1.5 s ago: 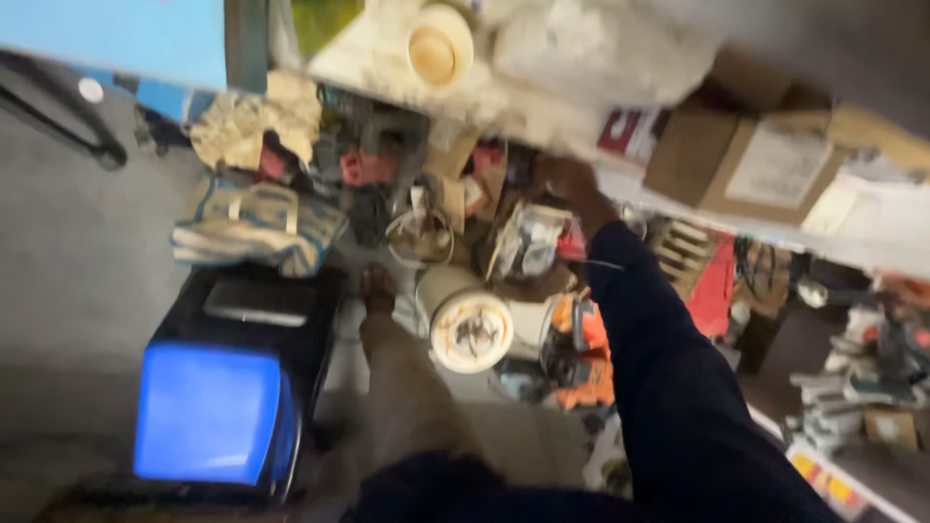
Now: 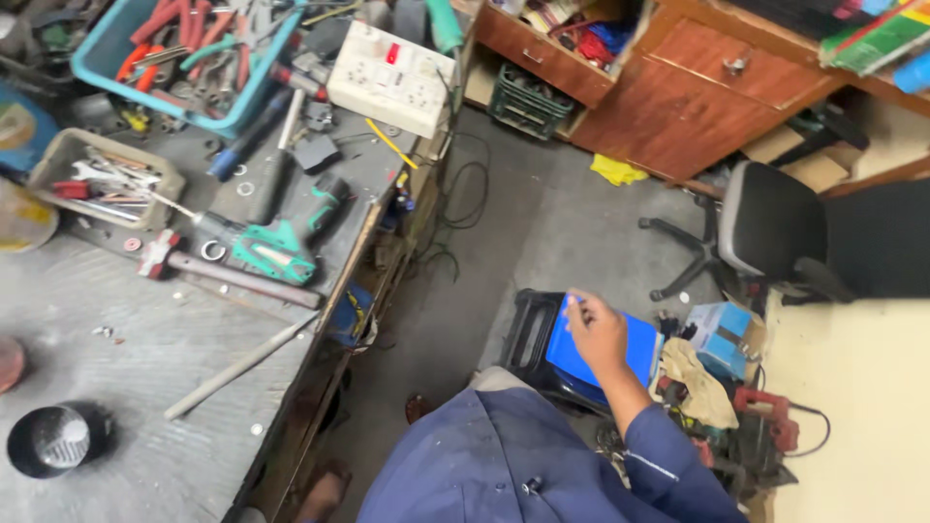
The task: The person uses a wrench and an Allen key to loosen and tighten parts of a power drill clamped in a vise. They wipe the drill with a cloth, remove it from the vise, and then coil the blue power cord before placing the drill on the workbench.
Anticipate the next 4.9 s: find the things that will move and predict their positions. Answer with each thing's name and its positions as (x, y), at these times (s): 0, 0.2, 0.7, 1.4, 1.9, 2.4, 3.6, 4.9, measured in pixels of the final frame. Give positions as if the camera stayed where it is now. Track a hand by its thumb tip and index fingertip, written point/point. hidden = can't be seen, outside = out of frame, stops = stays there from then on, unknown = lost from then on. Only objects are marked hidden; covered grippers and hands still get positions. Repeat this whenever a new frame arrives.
teal cordless drill: (273, 247) (273, 247) (273, 247) (268, 231) (303, 226) (366, 246) (315, 242) (287, 218)
red-headed hammer with dark maroon handle: (221, 272) (221, 272) (221, 272) (221, 272) (231, 271) (237, 286) hidden (256, 153)
black power adapter with cord: (315, 151) (315, 151) (315, 151) (315, 151) (315, 151) (315, 151) (307, 68) (349, 103)
left hand: (362, 468)/(352, 463) (363, 461)/(352, 455) (362, 444)/(348, 444) (210, 423)/(153, 421) (248, 266)/(220, 289) (255, 284)/(216, 277) (319, 99)/(293, 49) (384, 112)/(346, 84)
right hand: (570, 303)/(573, 296) (539, 326)/(542, 317) (531, 295)/(533, 290) (228, 273)/(200, 209) (267, 259)/(256, 206) (371, 279)/(344, 228) (344, 256)/(299, 210) (411, 102)/(376, 72)

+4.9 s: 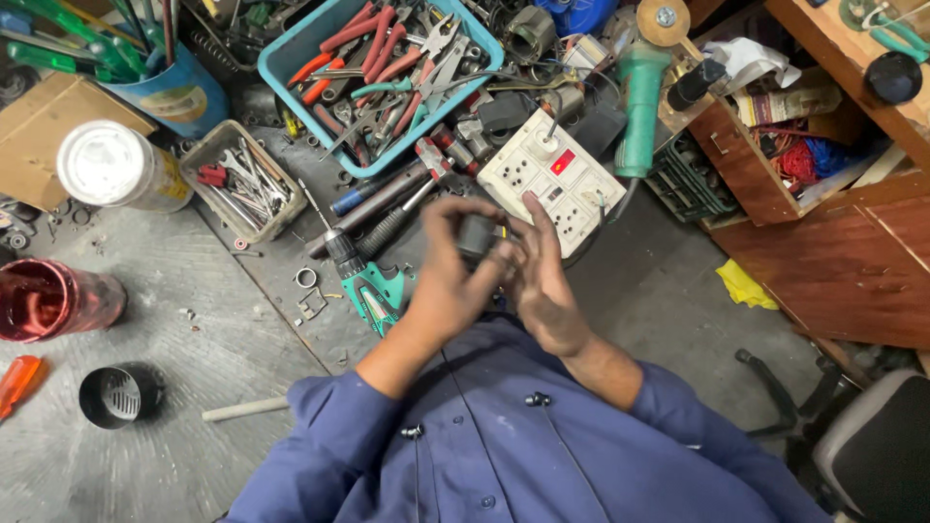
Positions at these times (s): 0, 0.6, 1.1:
black power adapter with cord: (480, 238) (619, 81) hidden
left hand: (511, 261)/(486, 211) (475, 310)/(501, 283) (270, 420)/(269, 381)
right hand: (542, 287)/(526, 213) (579, 78)/(610, 21) (434, 159)/(431, 123)

